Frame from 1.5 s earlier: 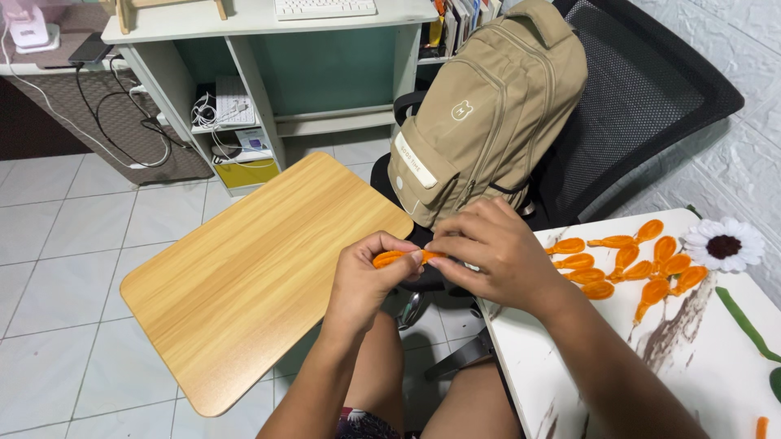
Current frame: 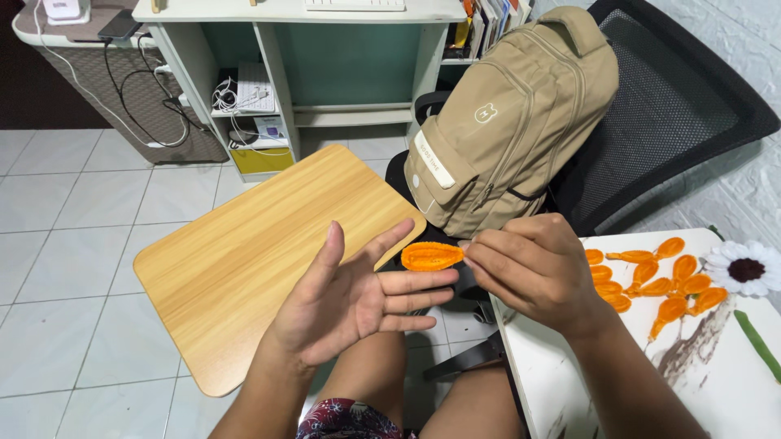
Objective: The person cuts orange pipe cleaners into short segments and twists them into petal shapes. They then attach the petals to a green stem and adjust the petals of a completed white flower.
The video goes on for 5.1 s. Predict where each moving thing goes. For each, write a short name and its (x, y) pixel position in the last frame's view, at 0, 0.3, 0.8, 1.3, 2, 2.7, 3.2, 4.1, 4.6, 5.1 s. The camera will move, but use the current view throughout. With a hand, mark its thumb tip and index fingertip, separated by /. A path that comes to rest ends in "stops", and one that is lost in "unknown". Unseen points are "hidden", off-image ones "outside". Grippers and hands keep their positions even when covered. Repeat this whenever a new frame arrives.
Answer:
orange pipe cleaner petal: (432, 256) (435, 256) (434, 259) (432, 259) (428, 271) (428, 284) (437, 256) (431, 257) (431, 259) (431, 276)
left hand: (329, 222)/(417, 223) (330, 225)/(419, 224) (335, 225)/(423, 227) (338, 227)/(425, 228) (446, 288)/(437, 251) (446, 287)/(435, 270) (339, 233)/(388, 201) (350, 225)/(417, 218) (359, 230)/(420, 217) (444, 282)/(437, 261)
right hand: (471, 265)/(471, 249) (475, 266)/(473, 250) (475, 268)/(473, 254) (471, 267)/(472, 255) (462, 277)/(465, 262) (457, 284)/(464, 272) (473, 262)/(474, 251) (468, 266)/(469, 255) (467, 268)/(469, 257) (457, 281)/(460, 263)

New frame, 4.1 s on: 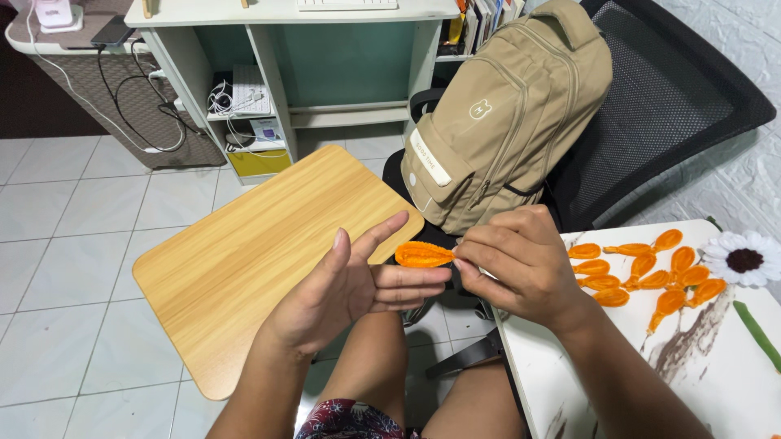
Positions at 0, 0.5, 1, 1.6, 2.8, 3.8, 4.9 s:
orange pipe cleaner petal: (423, 255) (423, 257) (423, 274) (414, 269) (429, 269) hidden (422, 262)
left hand: (339, 226)/(409, 216) (348, 231)/(412, 215) (436, 280)/(429, 260) (426, 269)/(415, 259) (443, 270)/(437, 260) (446, 284)/(452, 276) (432, 256)/(429, 249)
right hand: (460, 263)/(461, 252) (460, 265)/(461, 254) (450, 279)/(452, 260) (458, 270)/(463, 242) (457, 259)/(454, 255) (463, 276)/(463, 272) (445, 251)/(445, 243)

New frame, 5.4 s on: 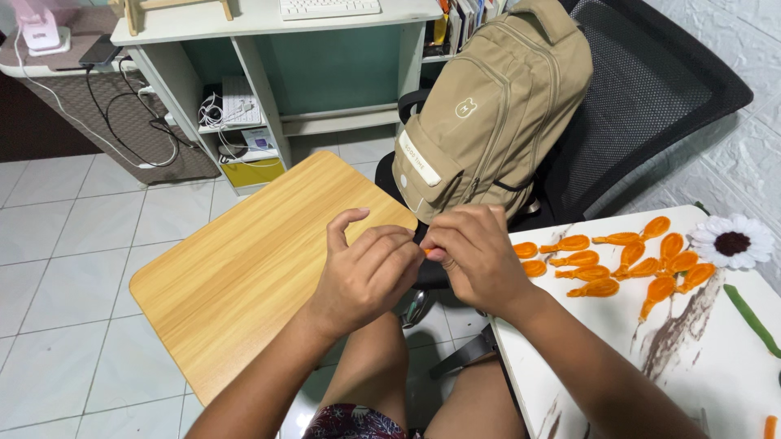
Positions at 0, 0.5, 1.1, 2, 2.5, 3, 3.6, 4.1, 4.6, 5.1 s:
orange pipe cleaner petal: (425, 251) (418, 241) (413, 231) (437, 248) (433, 238) (431, 243) (443, 242) (540, 314) (598, 349) (559, 302)
left hand: (416, 255)/(415, 250) (404, 258)/(410, 247) (411, 255)/(415, 252) (430, 269)/(435, 271) (423, 260)/(428, 266) (423, 262)/(427, 269) (439, 264)/(443, 269) (521, 332)/(525, 337) (566, 361)/(560, 349) (539, 316)/(530, 292)
right hand: (430, 251)/(429, 242) (420, 253)/(414, 254) (438, 240)/(433, 226) (435, 239)/(438, 233) (424, 249)/(422, 253) (432, 239)/(425, 239) (444, 231)/(438, 234) (520, 316)/(515, 320) (592, 377)/(598, 353) outside

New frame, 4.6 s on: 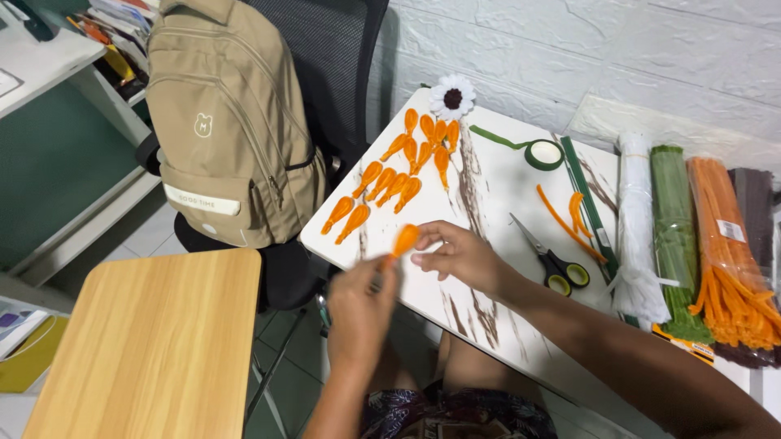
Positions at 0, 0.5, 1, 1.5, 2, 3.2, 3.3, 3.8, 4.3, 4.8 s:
orange pipe cleaner petal: (404, 241) (365, 230) (360, 226) stops
orange pipe cleaner: hidden hidden hidden hidden (747, 347) (453, 354) (416, 405) (342, 422) outside (379, 435)
left hand: (392, 268)/(386, 263) (362, 251)/(343, 240) (499, 305)/(502, 291) (724, 352)/(741, 326) (735, 344)/(748, 304) (414, 327)/(444, 320) (368, 333)/(379, 315) (227, 396)/(216, 369) (271, 393)/(267, 366) (293, 395)/(283, 370)
right hand: (420, 261)/(414, 241) (484, 325)/(474, 299) (770, 333)/outside (772, 353)/outside (763, 396)/(768, 387) (476, 295)/(464, 277) (433, 339)/(418, 342) (351, 398)/(349, 412) (321, 369)/(304, 362) (320, 355)/(314, 355)

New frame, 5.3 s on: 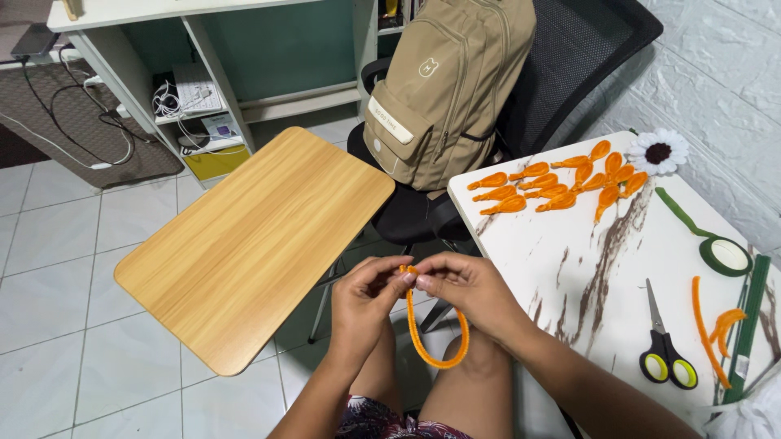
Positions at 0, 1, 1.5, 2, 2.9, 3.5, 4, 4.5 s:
orange pipe cleaner: (442, 363) (442, 382) (436, 383) (383, 271) (364, 260) (371, 248) (489, 295) (560, 322)
black and yellow scissors: (661, 345) (661, 345) (661, 345) (661, 345) (661, 345) (661, 345) (661, 345) (679, 349)
left hand: (409, 276)/(410, 259) (409, 278)/(407, 255) (409, 276)/(411, 259) (329, 236)/(331, 232) (301, 227)/(307, 232) (306, 222)/(311, 227) (492, 283)/(495, 252) (586, 313)/(583, 319)
right hand: (424, 280)/(416, 275) (424, 276)/(418, 270) (421, 278)/(419, 269) (416, 289)/(417, 270) (411, 299)/(413, 288) (428, 282)/(432, 274) (565, 310)/(550, 294) (678, 369)/(703, 353)

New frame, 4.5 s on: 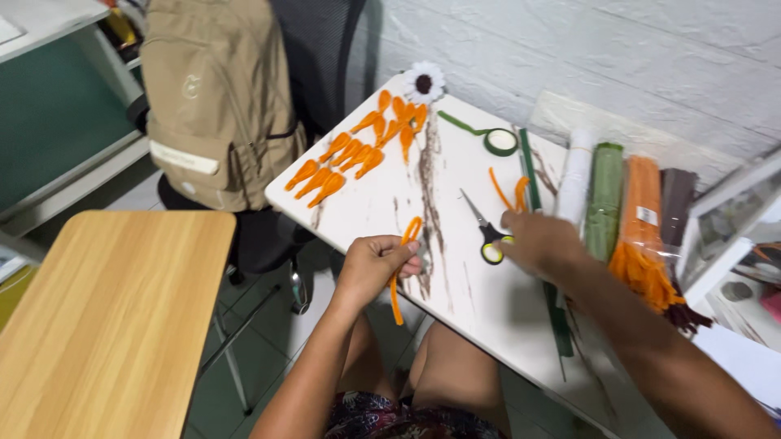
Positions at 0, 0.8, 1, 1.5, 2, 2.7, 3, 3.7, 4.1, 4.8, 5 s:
orange pipe cleaner: (400, 266) (417, 245) (421, 246) (433, 249) (438, 180) (343, 266) (326, 287) (313, 286) (341, 296) (347, 286) (332, 270)
black and yellow scissors: (489, 232) (464, 251) (462, 249) (469, 228) (490, 245) (484, 244) stops
left hand: (413, 246)/(417, 252) (426, 222)/(431, 228) (430, 224)/(436, 230) (446, 229)/(450, 234) (441, 192)/(435, 182) (315, 240)/(327, 230) (294, 263)/(290, 244) (275, 271)/(276, 261) (316, 278)/(315, 265) (319, 272)/(321, 262) (302, 264)/(304, 256)
right hand: (493, 247)/(504, 225) (479, 255)/(454, 277) (477, 248)/(449, 271) (465, 232)/(459, 246) (498, 266)/(507, 246) (379, 298)/(369, 291) (358, 289)/(347, 269) (341, 274)/(334, 269) (345, 275)/(337, 272) (345, 273)/(337, 258) (372, 281)/(353, 268)

